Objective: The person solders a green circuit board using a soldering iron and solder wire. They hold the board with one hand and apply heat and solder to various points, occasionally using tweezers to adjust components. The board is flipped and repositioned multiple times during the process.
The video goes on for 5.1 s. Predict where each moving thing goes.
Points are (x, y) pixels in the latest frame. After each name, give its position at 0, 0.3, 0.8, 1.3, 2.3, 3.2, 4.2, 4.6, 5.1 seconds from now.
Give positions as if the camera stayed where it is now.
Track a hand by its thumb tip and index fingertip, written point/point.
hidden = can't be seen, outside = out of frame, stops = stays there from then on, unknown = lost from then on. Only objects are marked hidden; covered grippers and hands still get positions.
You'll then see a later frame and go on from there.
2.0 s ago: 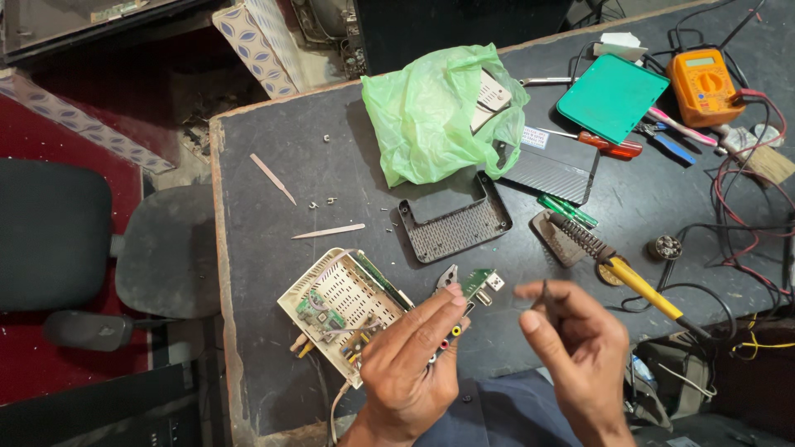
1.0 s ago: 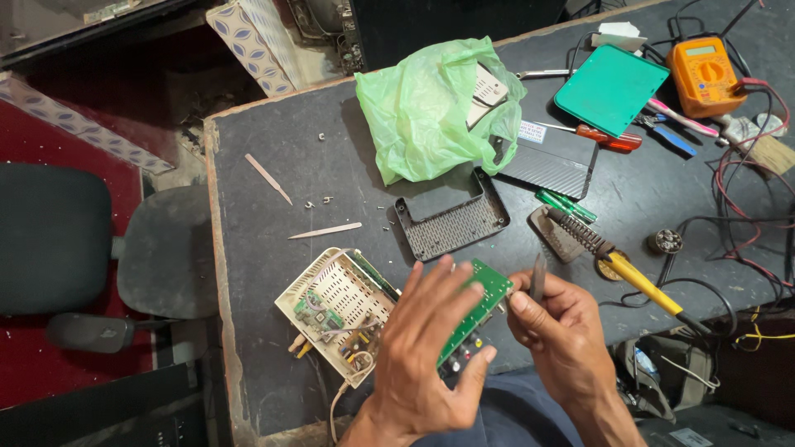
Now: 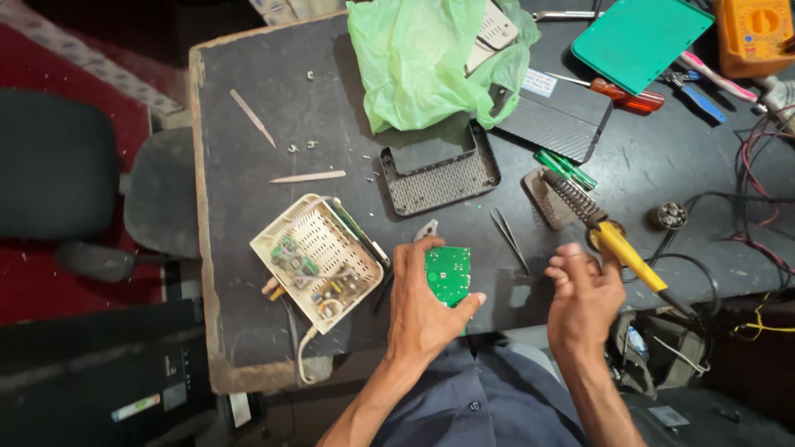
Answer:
yellow-handled soldering iron: (619, 246) (635, 241) outside (718, 308) (602, 317) (598, 312) (600, 312) (605, 297) (603, 296)
left hand: (478, 297)/(437, 242) (483, 291)/(444, 246) (486, 284)/(452, 239) (486, 285)/(453, 239) stops
right hand: (572, 246)/(595, 223) (607, 227)/(607, 206) (787, 289)/(775, 279) (673, 279)/(673, 264) (591, 301)/(574, 287) (581, 296)/(570, 281) (576, 293)/(566, 280) (576, 279)/(564, 267) (569, 278)/(559, 264)

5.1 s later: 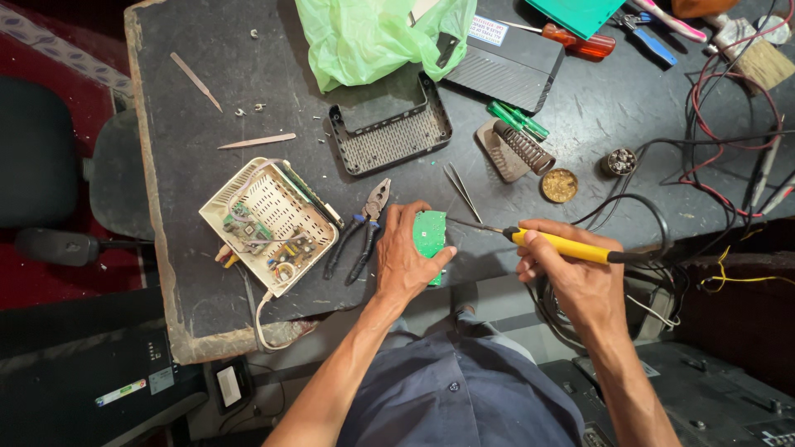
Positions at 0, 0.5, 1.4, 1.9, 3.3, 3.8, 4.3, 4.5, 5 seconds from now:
green circuit board: (430, 242) (430, 241) (429, 240) (431, 237) (410, 259) (418, 283) (413, 296) (412, 298) (426, 285)
yellow-handled soldering iron: (547, 242) (529, 245) (514, 242) (497, 256) (620, 334) (648, 346) (645, 349) (647, 352) (652, 366)
left hand: (453, 250)/(427, 208) (452, 250)/(427, 208) (453, 249)/(425, 207) (453, 247)/(425, 204) (435, 254)/(408, 208) (435, 278)/(422, 222) (404, 285)/(429, 237) (399, 285)/(429, 240) (454, 274)/(426, 236)
right hand: (531, 236)/(523, 224) (510, 242)/(506, 229) (496, 240)/(494, 226) (477, 249)/(481, 234) (619, 321)/(602, 300) (656, 337)/(629, 314) (655, 338)/(630, 314) (656, 341)/(633, 315) (667, 364)/(648, 325)

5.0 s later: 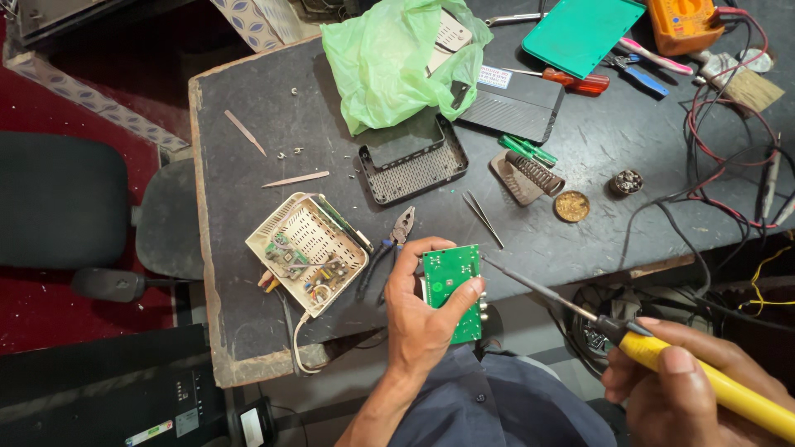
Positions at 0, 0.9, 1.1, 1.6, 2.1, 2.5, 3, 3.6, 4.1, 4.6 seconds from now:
yellow-handled soldering iron: (665, 360) (659, 371) (659, 372) (654, 367) (526, 332) (516, 329) (505, 322) (502, 314) (519, 289) (528, 263)
left hand: (478, 284)/(452, 252) (477, 286)/(450, 256) (475, 285)/(450, 257) (473, 286)/(450, 258) (455, 272)/(438, 251) stops
right hand: (677, 355)/(657, 324) (662, 356)/(649, 328) (661, 356)/(646, 325) (647, 354)/(633, 320) (510, 318)/(509, 300) (500, 316)/(500, 297) (489, 314)/(493, 292) (485, 306)/(487, 288) (503, 288)/(503, 271) (511, 262)/(507, 254)

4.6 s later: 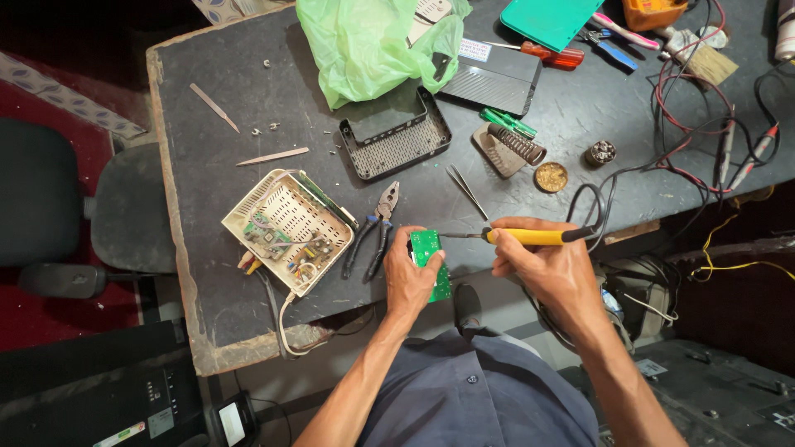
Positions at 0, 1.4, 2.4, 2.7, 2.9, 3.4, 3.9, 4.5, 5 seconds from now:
green circuit board: (430, 264) (433, 266) (419, 287) (421, 287) (423, 282) (437, 282) (428, 285) (410, 268) (435, 263)
yellow-handled soldering iron: (515, 236) (633, 288) (649, 268) (653, 259) (674, 234) (620, 193) (578, 196) (575, 203) (575, 203)
left hand: (442, 253)/(424, 234) (454, 255)/(439, 226) (404, 254)/(435, 240) (408, 252)/(437, 242) (417, 252)/(431, 225) (440, 254)/(436, 222) (406, 251)/(437, 230) (413, 258)/(397, 237) (440, 272)/(423, 260)
right hand: (499, 236)/(494, 229) (610, 273)/(606, 254) (631, 250)/(625, 235) (633, 243)/(629, 228) (652, 220)/(647, 207) (607, 182)/(599, 175) (566, 199)/(562, 187) (478, 247)/(477, 231) (461, 265)/(458, 232)

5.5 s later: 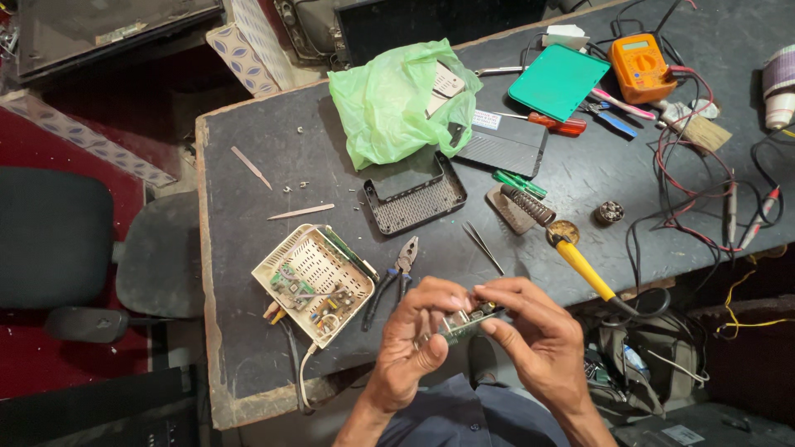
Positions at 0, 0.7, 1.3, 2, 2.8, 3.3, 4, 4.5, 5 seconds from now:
green circuit board: (466, 322) (450, 324) (448, 327) (452, 322) (456, 328) (454, 328) (450, 304) (449, 294) (449, 293)
yellow-handled soldering iron: (574, 260) (574, 260) (576, 261) (624, 281) (642, 355) (640, 354) (627, 337) (618, 318) (632, 322)
left hand: (442, 341)/(456, 303) (432, 320)/(426, 281) (433, 314)/(431, 280) (437, 309)/(440, 277) (450, 319)/(453, 284) (453, 320)/(453, 284) (454, 304)/(450, 269) (453, 289)/(447, 259) (452, 289)/(428, 239)
right hand: (483, 326)/(478, 293) (467, 314)/(461, 287) (578, 257)/(574, 240) (623, 272)/(616, 266) (674, 347)/(634, 347) (671, 346)/(629, 346) (653, 328)/(619, 326) (642, 309)/(609, 307) (657, 314)/(621, 311)

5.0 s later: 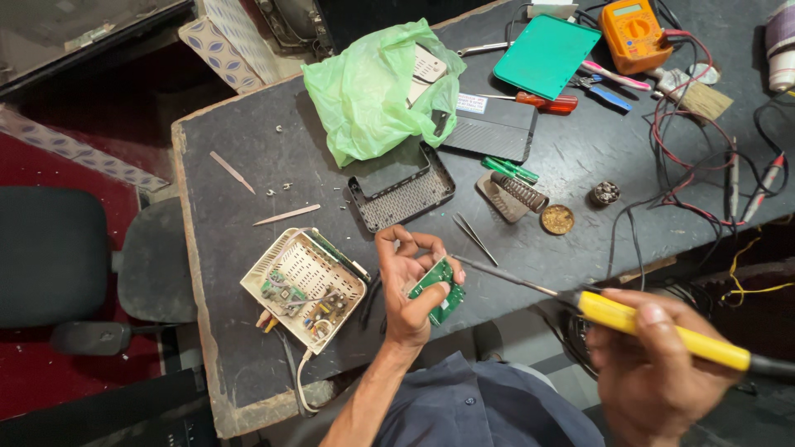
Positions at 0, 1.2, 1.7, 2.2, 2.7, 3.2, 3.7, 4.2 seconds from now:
yellow-handled soldering iron: (624, 319) (604, 325) (602, 324) (595, 325) (584, 315) (576, 317) (572, 316) (584, 318)
left hand: (439, 287)/(412, 237) (409, 254)/(429, 245) (420, 259)/(435, 248) (421, 258)/(433, 250) (419, 255)/(430, 248) (420, 255)/(431, 247) (418, 258)/(426, 250) (394, 247)/(411, 240)
right hand: (651, 307)/(615, 303) (628, 317)/(595, 310) (626, 319)/(593, 308) (621, 320)/(588, 309) (606, 308)/(573, 295) (595, 311)/(565, 299) (594, 312)/(565, 299) (608, 318)/(579, 300)

